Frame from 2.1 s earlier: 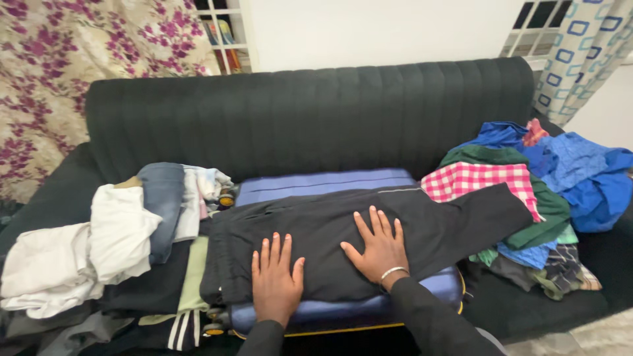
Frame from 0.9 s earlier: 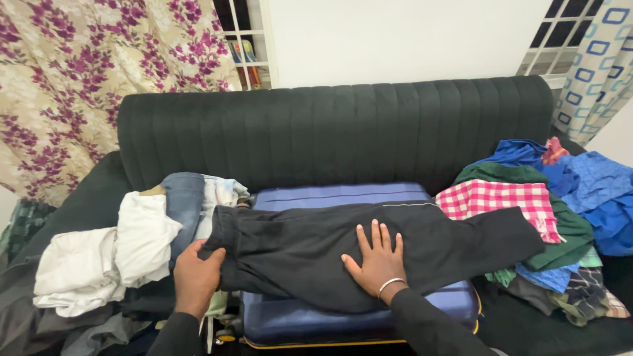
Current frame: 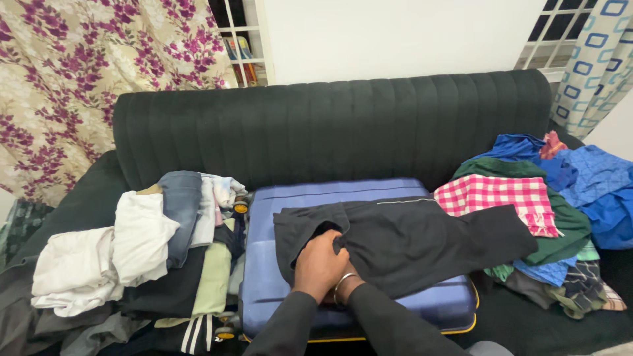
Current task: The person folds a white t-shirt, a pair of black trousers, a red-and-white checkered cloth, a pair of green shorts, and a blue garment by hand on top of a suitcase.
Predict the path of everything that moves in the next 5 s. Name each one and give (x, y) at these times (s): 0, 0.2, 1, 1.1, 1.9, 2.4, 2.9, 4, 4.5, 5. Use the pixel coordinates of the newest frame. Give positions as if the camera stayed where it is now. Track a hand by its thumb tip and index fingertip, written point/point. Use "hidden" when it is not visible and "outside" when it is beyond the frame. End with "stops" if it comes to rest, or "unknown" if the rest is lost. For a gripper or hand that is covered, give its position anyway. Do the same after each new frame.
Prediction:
black trousers: (391, 245) (395, 250) (388, 248) (387, 248) (385, 246) (345, 252) (357, 244) (349, 251) (353, 243) (358, 238)
left hand: (345, 248)/(338, 233) (339, 238)/(331, 220) (320, 233)/(324, 233) (319, 239)/(324, 233) (303, 269)/(280, 261) (274, 254)/(254, 239) (336, 255)/(322, 232) (297, 266)/(279, 251) (337, 254)/(316, 231) (361, 253)/(350, 237)
right hand: (314, 287)/(311, 270) (315, 284)/(310, 273) (306, 308)/(307, 303) (310, 319)/(311, 314) (306, 263)/(318, 227) (273, 256)/(274, 233) (339, 245)/(338, 238) (314, 264)/(324, 238) (320, 269)/(319, 248) (375, 252)/(370, 241)

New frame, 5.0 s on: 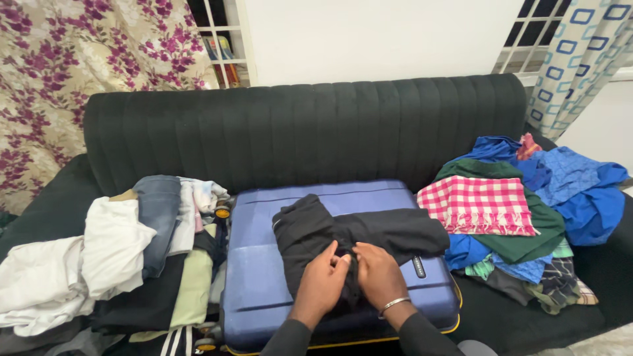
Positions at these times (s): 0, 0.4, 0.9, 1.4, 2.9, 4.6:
black trousers: (341, 242) (342, 244) (337, 244) (333, 250) (323, 277) hidden
left hand: (345, 257)/(334, 241) (293, 274)/(276, 264) (309, 262)/(298, 249) (342, 250)/(337, 238) (317, 280)/(298, 260) (195, 239)/(187, 213)
right hand: (358, 255)/(354, 245) (308, 259)/(304, 230) (307, 245)/(306, 223) (351, 256)/(345, 249) (360, 259)/(365, 242) (376, 263)/(384, 244)

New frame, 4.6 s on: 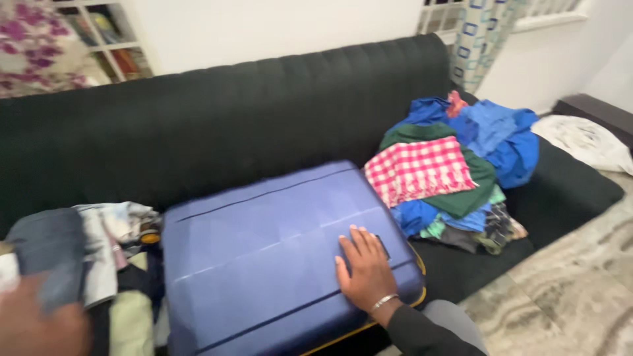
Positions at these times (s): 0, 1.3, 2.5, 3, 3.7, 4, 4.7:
red-and-white checkered cloth: (420, 170) (419, 166) (302, 225) (284, 275) (268, 265) (265, 272) (286, 266)
left hand: (113, 285)/(92, 257) (307, 270)/(288, 245) (194, 237)/(214, 240) (181, 242)/(155, 227) (245, 277)/(222, 250) (242, 275)/(221, 248) (235, 264)/(213, 240)
right hand: (339, 260)/(343, 237) (449, 177)/(453, 181) (417, 35)/(416, 64) (352, 156)/(350, 157) (330, 217)/(335, 213) (322, 204)/(315, 195) (362, 245)/(366, 239)

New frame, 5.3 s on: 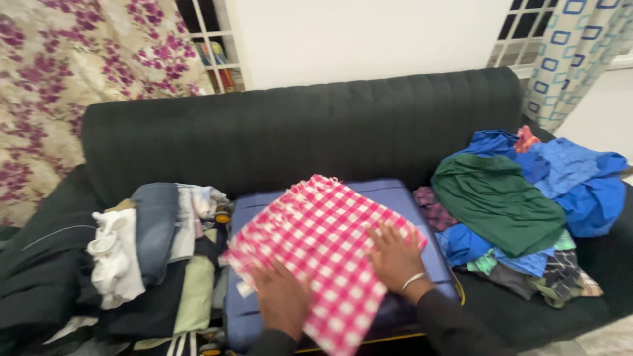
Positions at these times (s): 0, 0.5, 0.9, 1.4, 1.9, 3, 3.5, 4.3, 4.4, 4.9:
red-and-white checkered cloth: (324, 252) (341, 247) (343, 250) (342, 249) (346, 242) (323, 253) (329, 247) (315, 234) (314, 233) (318, 237)
left hand: (308, 275)/(271, 258) (293, 282)/(276, 278) (307, 273)/(301, 279) (336, 282)/(339, 270) (312, 223)/(326, 225) (248, 199)/(236, 194) (309, 267)/(297, 242) (329, 287)/(316, 272) (320, 282)/(311, 267) (286, 275)/(285, 261)
right hand: (370, 251)/(372, 224) (343, 274)/(352, 241) (337, 290)/(341, 259) (344, 266)/(349, 258) (337, 270)/(336, 275) (351, 266)/(357, 234) (361, 251)/(364, 228) (346, 270)/(346, 256) (346, 270)/(346, 261) (357, 260)/(361, 250)

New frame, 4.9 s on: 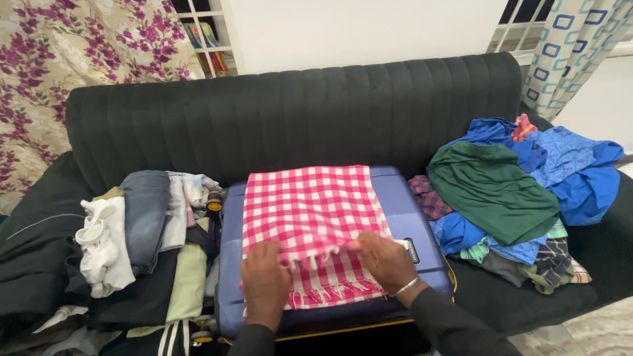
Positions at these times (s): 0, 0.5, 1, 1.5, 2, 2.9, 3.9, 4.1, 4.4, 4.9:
red-and-white checkered cloth: (315, 227) (316, 238) (325, 237) (322, 227) (319, 229) (317, 240) (312, 239) (310, 243) (317, 236) (306, 240)
left hand: (282, 265)/(281, 251) (257, 296)/(254, 271) (268, 291)/(261, 281) (259, 285)/(256, 282) (259, 285)/(255, 278) (268, 301)/(257, 289) (310, 249)/(312, 257) (315, 261)/(310, 257) (299, 257)/(308, 259) (324, 288)/(319, 270)
right hand: (354, 251)/(358, 241) (364, 274)/(363, 255) (341, 287)/(332, 263) (289, 273)/(288, 265) (279, 274)/(278, 269) (324, 280)/(326, 275) (372, 256)/(379, 247) (384, 243)/(390, 239) (311, 268)/(309, 261) (328, 203)/(342, 200)

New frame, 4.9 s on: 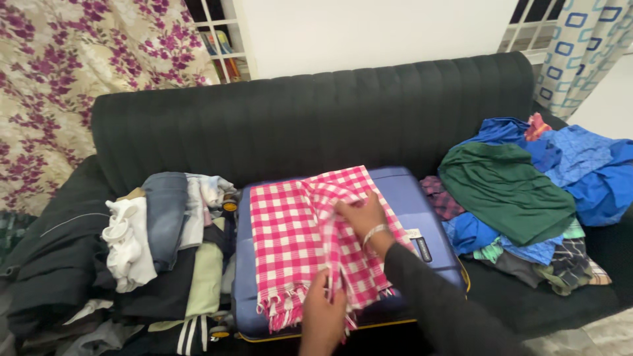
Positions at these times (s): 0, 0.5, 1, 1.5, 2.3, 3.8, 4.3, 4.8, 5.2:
red-and-white checkered cloth: (318, 242) (329, 229) (318, 241) (322, 236) (328, 234) (330, 241) (339, 222) (334, 220) (329, 218)
left hand: (337, 290)/(332, 272) (368, 270)/(362, 254) (376, 281)/(378, 264) (291, 282)/(284, 274) (280, 302)/(274, 298) (282, 301)/(272, 299) (284, 274)/(275, 274) (274, 282)/(269, 283) (276, 282)/(271, 282)
right hand: (339, 206)/(354, 203) (355, 145)/(350, 139) (356, 194)/(356, 178) (364, 192)/(373, 187) (345, 249)/(348, 234) (396, 273)/(404, 252) (336, 257)/(324, 233) (297, 313)/(289, 290) (292, 264)/(294, 271)

